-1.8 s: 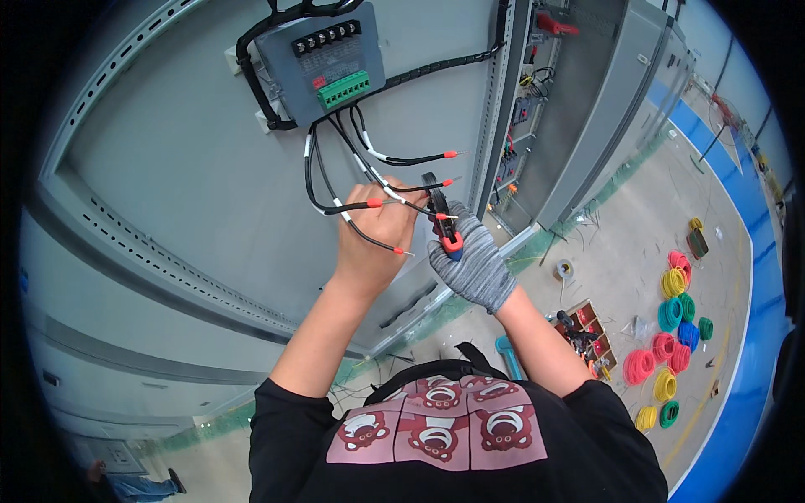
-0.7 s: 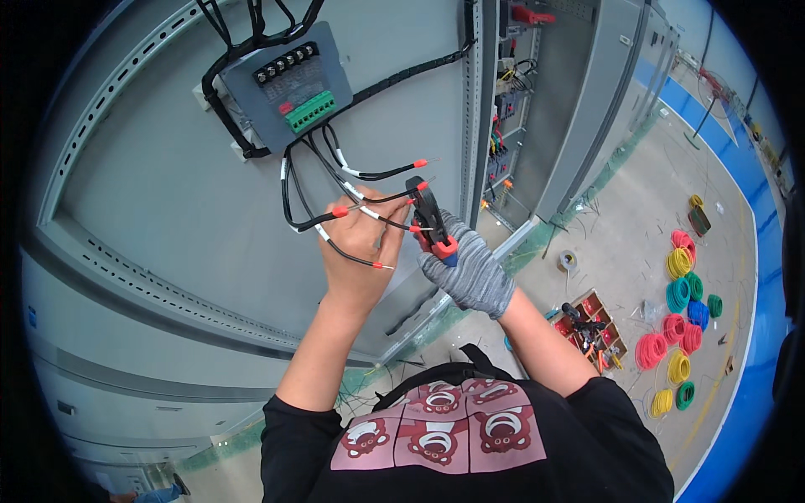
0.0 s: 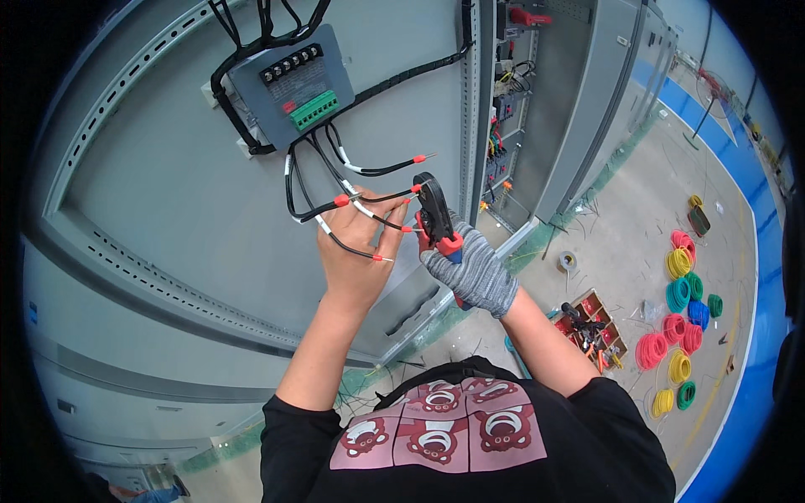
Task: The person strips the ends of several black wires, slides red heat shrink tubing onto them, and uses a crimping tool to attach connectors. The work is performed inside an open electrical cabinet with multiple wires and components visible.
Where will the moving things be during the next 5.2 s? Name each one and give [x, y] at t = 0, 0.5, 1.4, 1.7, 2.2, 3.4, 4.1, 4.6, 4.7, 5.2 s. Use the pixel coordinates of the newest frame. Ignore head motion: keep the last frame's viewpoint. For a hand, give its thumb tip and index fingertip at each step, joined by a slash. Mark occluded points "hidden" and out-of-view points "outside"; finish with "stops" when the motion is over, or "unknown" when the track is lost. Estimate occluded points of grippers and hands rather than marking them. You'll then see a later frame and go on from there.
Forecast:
red-handled crimping tool: [436, 224] [434, 225] [427, 222] [443, 232] [495, 236] [436, 253] [438, 238] [465, 255] [470, 256] [446, 228]
thin black wire with red ferrule: [337, 180] [334, 183] [338, 185] [338, 193] [324, 205] [324, 205] [324, 205] [324, 205] [324, 205] hidden
thin black wire with red ferrule: [322, 224] [322, 224] [322, 224] [322, 224] [322, 224] [318, 202] [317, 200] [361, 257] stops
thick black wire with red ferrule: [292, 207] [292, 207] [292, 207] [292, 207] [292, 207] [292, 207] [292, 207] [292, 207] [292, 207] [297, 186]
left hand: [399, 211]/[397, 204] [400, 211]/[397, 204] [394, 212]/[396, 202] [381, 222]/[383, 204] [348, 269]/[343, 253] [394, 234]/[386, 229] [397, 228]/[390, 224] [363, 267]/[355, 262] [342, 266]/[329, 253] [375, 204]/[373, 197]
right hand: [423, 257]/[425, 225] [424, 260]/[423, 226] [413, 251]/[416, 230] [429, 258]/[424, 236] [479, 261]/[463, 226] [418, 293]/[417, 262] [419, 270]/[425, 247] [438, 286]/[433, 251] [443, 289]/[437, 250] [425, 264]/[426, 242]

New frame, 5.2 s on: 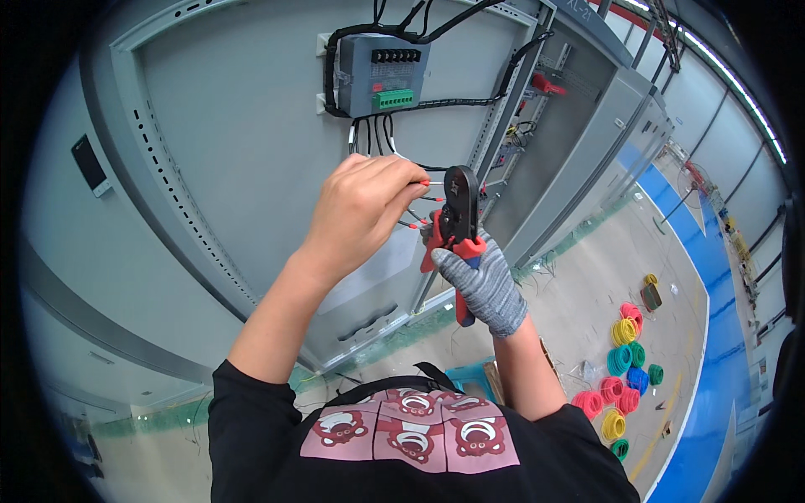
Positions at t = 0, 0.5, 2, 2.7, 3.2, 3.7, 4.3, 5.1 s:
red-handled crimping tool: [458, 229] [457, 227] [425, 213] [421, 213] [475, 273] [429, 327] [466, 385] [511, 394]
thick black wire with red ferrule: [353, 153] [356, 158] [352, 145] [349, 145] [340, 159] [348, 177] hidden hidden
left hand: [419, 189]/[419, 183] [426, 191]/[422, 187] [419, 182]/[414, 187] [415, 184]/[411, 186] [396, 209]/[400, 198] [357, 287]/[364, 272] [443, 388]/[441, 386] [481, 389]/[480, 382]
right hand: [436, 253]/[435, 238] [427, 252]/[433, 232] [413, 240]/[425, 201] [408, 237]/[418, 213] [463, 287]/[452, 251] [419, 344]/[410, 325] [474, 388]/[468, 389] [517, 395]/[514, 399]

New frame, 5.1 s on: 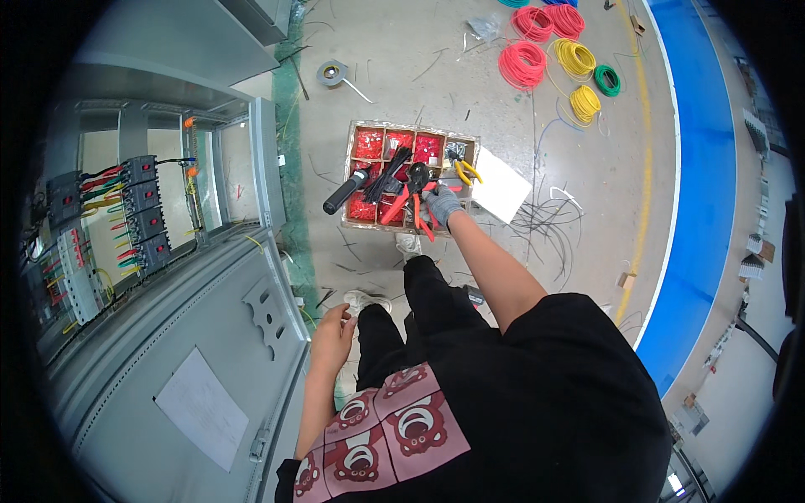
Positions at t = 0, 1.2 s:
red-handled crimping tool: [414, 191] [422, 172]
right hand: [420, 191]/[423, 191] [473, 176]/[463, 185]

